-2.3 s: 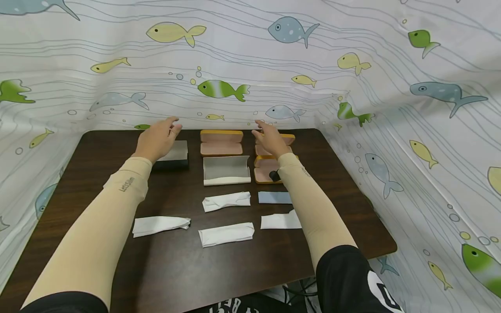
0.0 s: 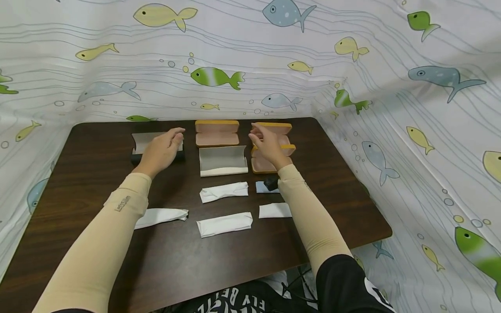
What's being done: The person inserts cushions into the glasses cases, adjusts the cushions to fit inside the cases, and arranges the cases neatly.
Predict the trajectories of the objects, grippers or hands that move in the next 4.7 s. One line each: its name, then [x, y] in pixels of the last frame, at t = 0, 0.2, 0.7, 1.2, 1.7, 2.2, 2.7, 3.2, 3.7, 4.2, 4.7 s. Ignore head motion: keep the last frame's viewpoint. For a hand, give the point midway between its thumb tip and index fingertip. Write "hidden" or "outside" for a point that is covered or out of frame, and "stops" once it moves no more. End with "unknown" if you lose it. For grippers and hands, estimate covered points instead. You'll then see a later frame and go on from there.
folded white tissue cushion: [224, 191] [224, 191] [224, 191] [224, 191] [224, 191] [224, 191] [224, 191] [224, 191] [224, 191] [225, 184] [222, 177]
left hand: [178, 131] [180, 135] [185, 141] [188, 146] [194, 156] [199, 171] [202, 187] [201, 194] [201, 192] [203, 183] [201, 175]
right hand: [246, 128] [245, 130] [244, 137] [244, 144] [243, 154] [239, 167] [236, 182] [237, 188] [239, 186] [238, 179] [236, 171]

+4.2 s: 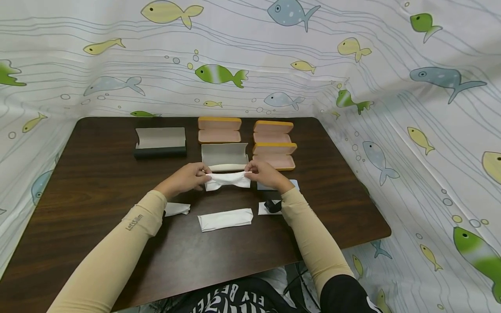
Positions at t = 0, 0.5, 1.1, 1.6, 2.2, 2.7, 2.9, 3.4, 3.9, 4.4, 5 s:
folded white tissue cushion: [227, 180] [225, 173] [223, 168] [223, 164] [222, 157] [221, 156] [221, 155] [223, 158] stops
left hand: [205, 179] [204, 171] [201, 164] [199, 158] [197, 152] [196, 152] [197, 151] [198, 153] [198, 153] [197, 153] [194, 150]
right hand: [240, 175] [238, 168] [237, 162] [237, 158] [236, 154] [234, 153] [234, 152] [234, 154] [236, 153] [240, 152] [241, 148]

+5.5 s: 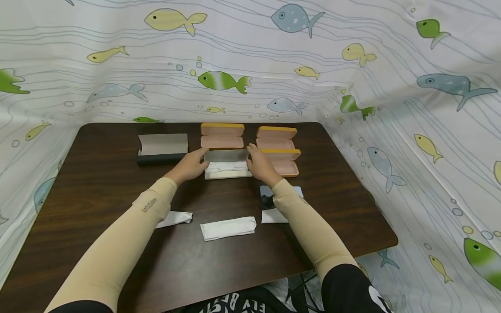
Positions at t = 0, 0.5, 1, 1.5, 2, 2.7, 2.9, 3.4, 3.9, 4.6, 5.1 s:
folded white tissue cushion: [228, 228] [228, 228] [228, 228] [228, 228] [228, 228] [228, 228] [229, 228] [229, 228] [228, 229] [228, 212] [226, 203]
left hand: [203, 154] [203, 157] [203, 168] [204, 185] [204, 188] [204, 224] [204, 227] [202, 233] [202, 233] [202, 217] [204, 204]
right hand: [242, 153] [243, 158] [244, 169] [242, 179] [243, 184] [241, 220] [241, 222] [243, 225] [243, 226] [238, 210] [235, 201]

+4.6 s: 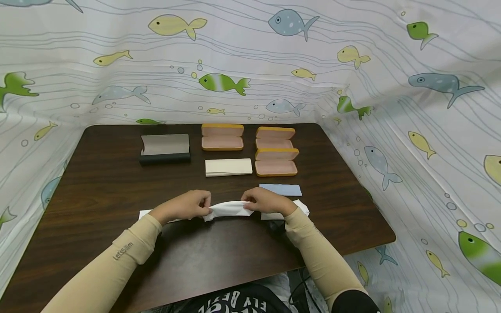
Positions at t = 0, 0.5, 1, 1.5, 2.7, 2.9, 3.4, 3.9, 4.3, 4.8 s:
folded white tissue cushion: [229, 209] [226, 200] [226, 191] [224, 181] [221, 169] [221, 166] [219, 160] [218, 153] [219, 148] [219, 143]
left hand: [203, 213] [205, 200] [203, 190] [202, 179] [199, 162] [199, 159] [199, 153] [197, 147] [196, 142] [197, 137]
right hand: [238, 207] [235, 198] [234, 187] [234, 176] [234, 164] [234, 162] [232, 155] [232, 147] [232, 141] [232, 136]

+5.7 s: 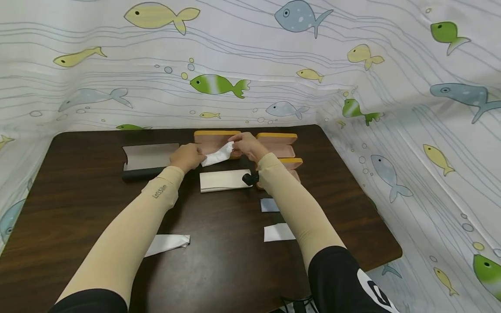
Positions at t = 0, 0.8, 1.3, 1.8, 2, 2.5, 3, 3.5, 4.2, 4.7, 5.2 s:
yellow glasses case with pink lining: [215, 143] [215, 143] [215, 143] [218, 145] [218, 145] [217, 145] [216, 146] [218, 150] [218, 152] [222, 157] [222, 157]
left hand: [196, 154] [196, 148] [187, 134] [194, 133] [194, 134] [194, 135] [193, 137] [194, 144] [189, 150] [178, 159] [148, 214]
right hand: [226, 142] [230, 143] [235, 143] [232, 133] [230, 135] [236, 139] [233, 136] [230, 145] [236, 151] [217, 150] [189, 197]

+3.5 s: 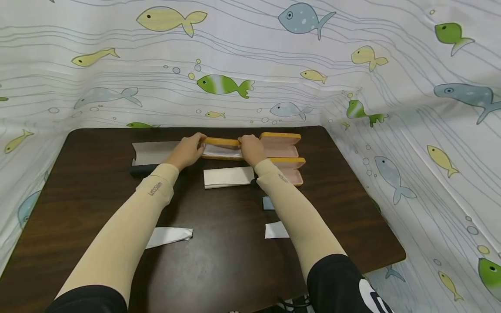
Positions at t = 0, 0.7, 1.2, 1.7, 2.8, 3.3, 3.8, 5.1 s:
folded white tissue cushion: [165, 236] [165, 236] [165, 236] [165, 236] [158, 240] [157, 235] [161, 221] [155, 204]
left hand: [199, 141] [194, 147] [183, 156] [154, 207] [132, 246] [129, 242] [134, 228] [130, 199]
right hand: [234, 143] [240, 149] [222, 148] [193, 192] [173, 242] [172, 234] [171, 223] [172, 196]

